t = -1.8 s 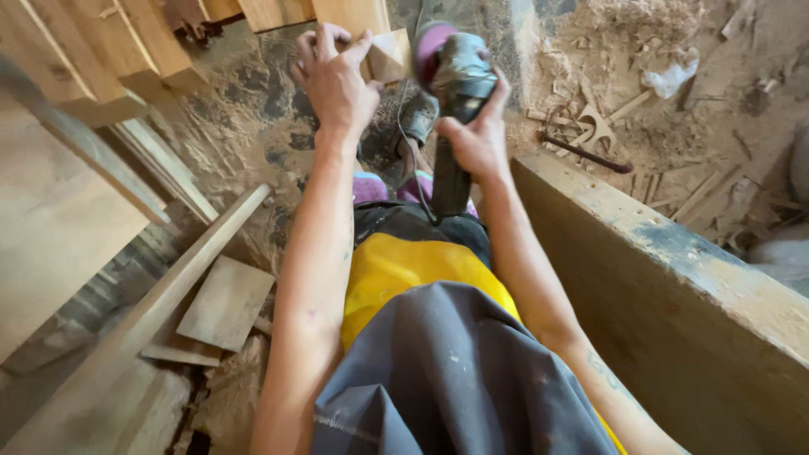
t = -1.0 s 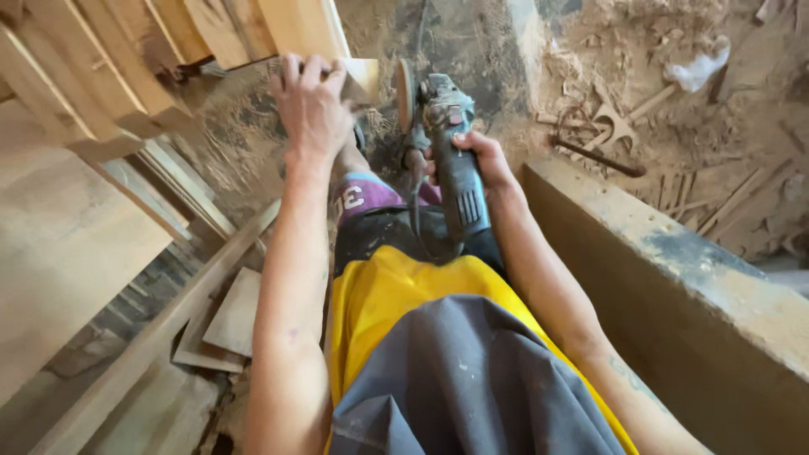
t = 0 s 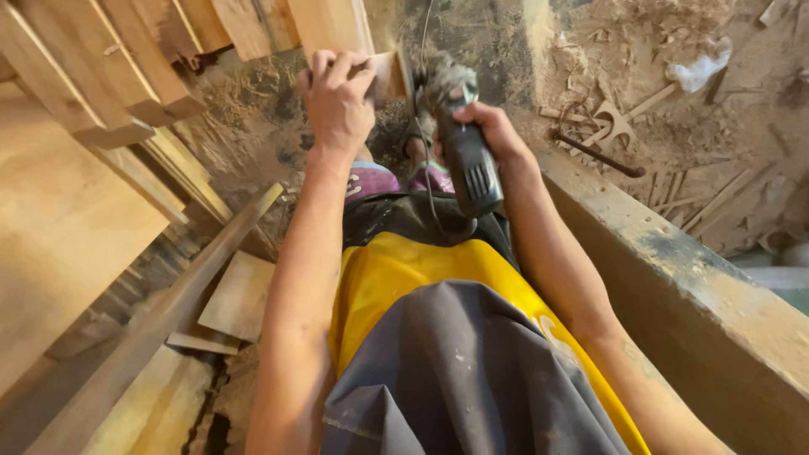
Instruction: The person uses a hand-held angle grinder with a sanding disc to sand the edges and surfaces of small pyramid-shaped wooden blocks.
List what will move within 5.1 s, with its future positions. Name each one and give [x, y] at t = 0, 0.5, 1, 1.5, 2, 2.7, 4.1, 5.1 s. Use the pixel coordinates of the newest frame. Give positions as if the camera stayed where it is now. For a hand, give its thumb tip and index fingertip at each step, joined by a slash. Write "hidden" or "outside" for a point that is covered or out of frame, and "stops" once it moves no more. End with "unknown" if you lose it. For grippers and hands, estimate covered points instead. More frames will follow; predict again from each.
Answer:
angle grinder with sanding disc: [458, 129] [462, 130] [475, 133] [457, 141] [456, 143] [471, 155] [452, 134] [453, 142]
pale pyramid-shaped wooden block: [386, 76] [387, 74] [362, 78] [377, 83] [377, 87] [374, 74] [380, 84] [379, 77]
left hand: [365, 92]/[373, 72] [372, 93]/[375, 68] [367, 94]/[333, 69] [365, 99]/[359, 66] [362, 97]/[362, 70] [382, 101]/[342, 73] [364, 102]/[365, 75] [372, 102]/[361, 58]
right hand: [463, 116]/[439, 126] [464, 117]/[442, 130] [479, 125]/[460, 131] [460, 128]/[439, 138] [457, 129]/[437, 144] [470, 141]/[454, 150] [451, 122]/[430, 135] [453, 128]/[435, 140]

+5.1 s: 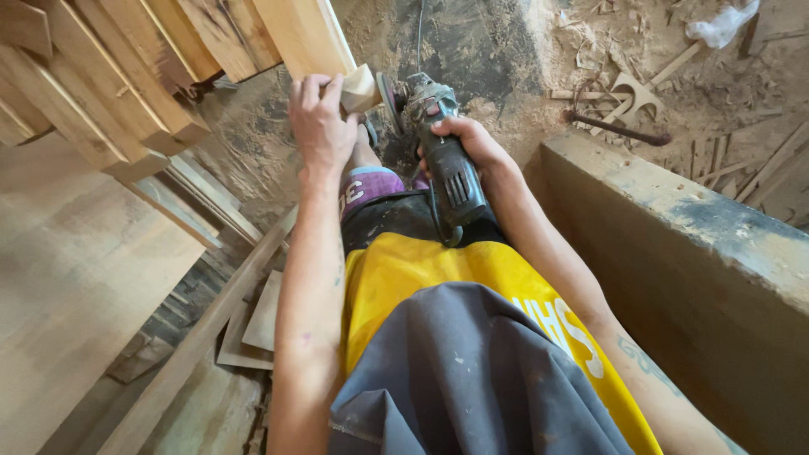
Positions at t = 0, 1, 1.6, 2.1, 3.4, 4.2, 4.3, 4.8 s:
angle grinder with sanding disc: [441, 142] [447, 128] [457, 149] [483, 132] [453, 135] [445, 136] [443, 129] [452, 145]
pale pyramid-shaped wooden block: [360, 88] [369, 95] [362, 84] [358, 102] [342, 92] [366, 93] [366, 94] [356, 89]
left hand: [358, 113]/[339, 74] [349, 108]/[350, 82] [365, 110]/[343, 77] [365, 131]/[353, 94] [348, 107]/[324, 73] [365, 109]/[342, 71] [366, 106]/[344, 73] [357, 109]/[333, 82]
right hand: [438, 127]/[425, 142] [439, 112]/[427, 131] [450, 134]/[439, 151] [489, 117]/[463, 135] [457, 123]/[433, 142] [443, 122]/[424, 138] [442, 117]/[423, 137] [458, 134]/[439, 143]

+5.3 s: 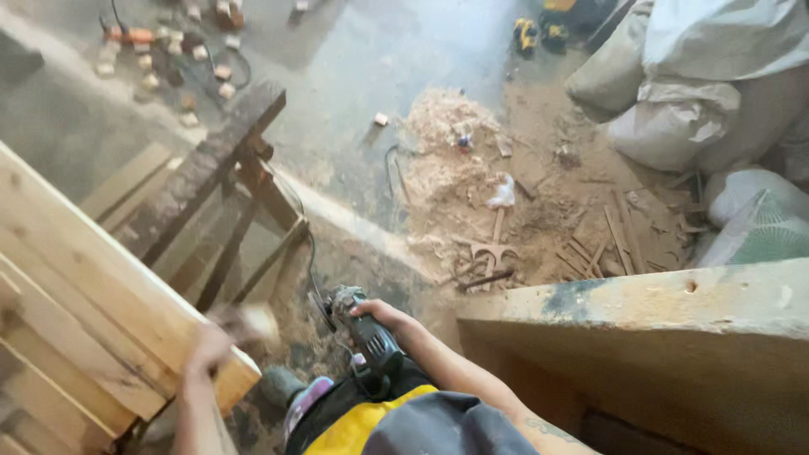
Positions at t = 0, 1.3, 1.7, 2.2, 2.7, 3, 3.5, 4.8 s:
angle grinder with sanding disc: [364, 329] [392, 354] [436, 354] [412, 364] [392, 352] [393, 347] [364, 368] [331, 355]
yellowish pyramid-shaped wooden block: hidden outside outside [52, 328] [218, 379] [238, 361] [269, 346] [278, 356]
left hand: [257, 328]/[246, 312] [3, 341]/outside [8, 319]/outside [85, 332]/[27, 321] [236, 386]/[197, 364] [258, 368]/[223, 353] [282, 370]/[256, 333] [293, 372]/[265, 350]
right hand: [355, 309]/[350, 324] [398, 379]/[385, 347] [426, 378]/[401, 347] [432, 387]/[396, 360] [416, 333]/[381, 353] [406, 331]/[389, 342] [379, 364]/[361, 374] [330, 355]/[332, 359]

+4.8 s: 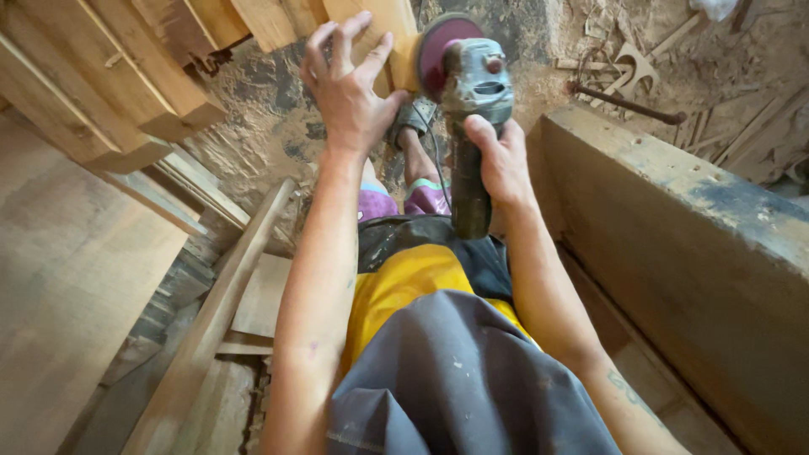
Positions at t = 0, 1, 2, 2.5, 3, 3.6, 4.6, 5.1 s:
angle grinder with sanding disc: [471, 116] [507, 125] [489, 121] [494, 116] [495, 121] [473, 118] [495, 126] [463, 116]
yellowish pyramid-shaped wooden block: [404, 63] [399, 64] [404, 66] [407, 67] [391, 53] [400, 65] [390, 57] [389, 68]
left hand: [407, 97]/[392, 40] [426, 96]/[361, 51] [398, 100]/[381, 50] [392, 98]/[382, 49] [405, 87]/[360, 55] [392, 99]/[383, 48] [408, 88]/[351, 50] [387, 97]/[370, 51]
right hand: [474, 120]/[465, 119] [518, 115]/[494, 126] [492, 113]/[478, 122] [496, 109]/[485, 116] [503, 116]/[484, 123] [472, 113]/[464, 116] [503, 116]/[483, 124] [465, 108]/[456, 114]

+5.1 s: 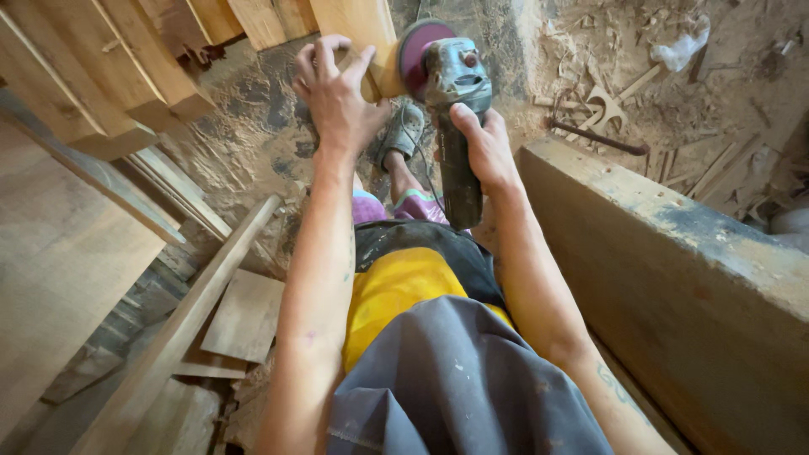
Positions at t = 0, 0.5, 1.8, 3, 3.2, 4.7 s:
angle grinder with sanding disc: [455, 116] [456, 113] [488, 141] [478, 108] [463, 116] [464, 116]
right hand: [457, 108]/[449, 117] [459, 105]/[449, 115] [488, 158]/[478, 140] [459, 131]/[519, 65] [448, 137]/[505, 74] [462, 112]/[463, 86]

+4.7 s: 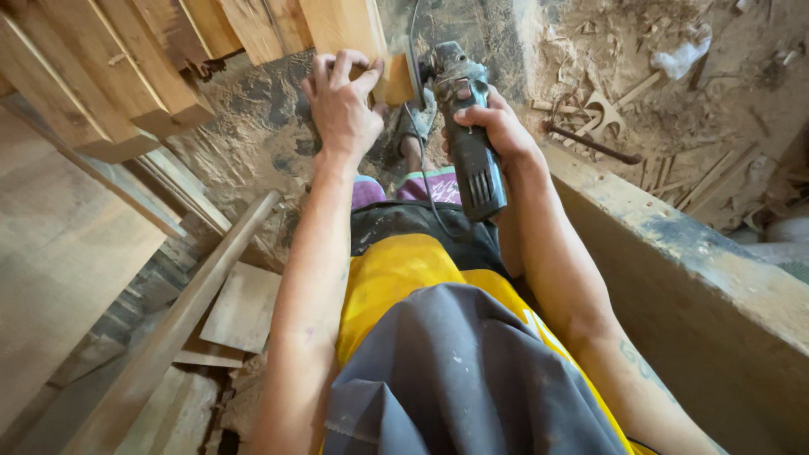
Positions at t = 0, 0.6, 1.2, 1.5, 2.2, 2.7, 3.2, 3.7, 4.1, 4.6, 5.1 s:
angle grinder with sanding disc: [464, 124] [471, 140] [474, 139] [463, 141] [463, 130] [469, 158] [466, 143] [462, 129] [459, 127] [468, 140] [461, 141]
yellowish pyramid-shaped wooden block: [396, 80] [395, 71] [381, 70] [387, 75] [389, 77] [389, 81] [381, 79] [389, 78] [389, 77] [381, 69] [379, 76]
left hand: [383, 105]/[381, 68] [386, 101]/[383, 60] [382, 98]/[358, 62] [376, 100]/[371, 62] [370, 96]/[372, 69] [375, 97]/[377, 59] [364, 99]/[370, 62] [376, 99]/[374, 66] [372, 95]/[374, 67] [362, 85]/[361, 29] [369, 100]/[366, 64]
right hand: [462, 120]/[464, 94] [466, 131]/[462, 110] [473, 129]/[471, 112] [462, 129]/[456, 112] [459, 118]/[449, 100] [469, 145]/[463, 133] [465, 132]/[461, 115] [456, 115]/[453, 100] [456, 116]/[452, 99] [463, 126]/[461, 109] [460, 129]/[455, 110]

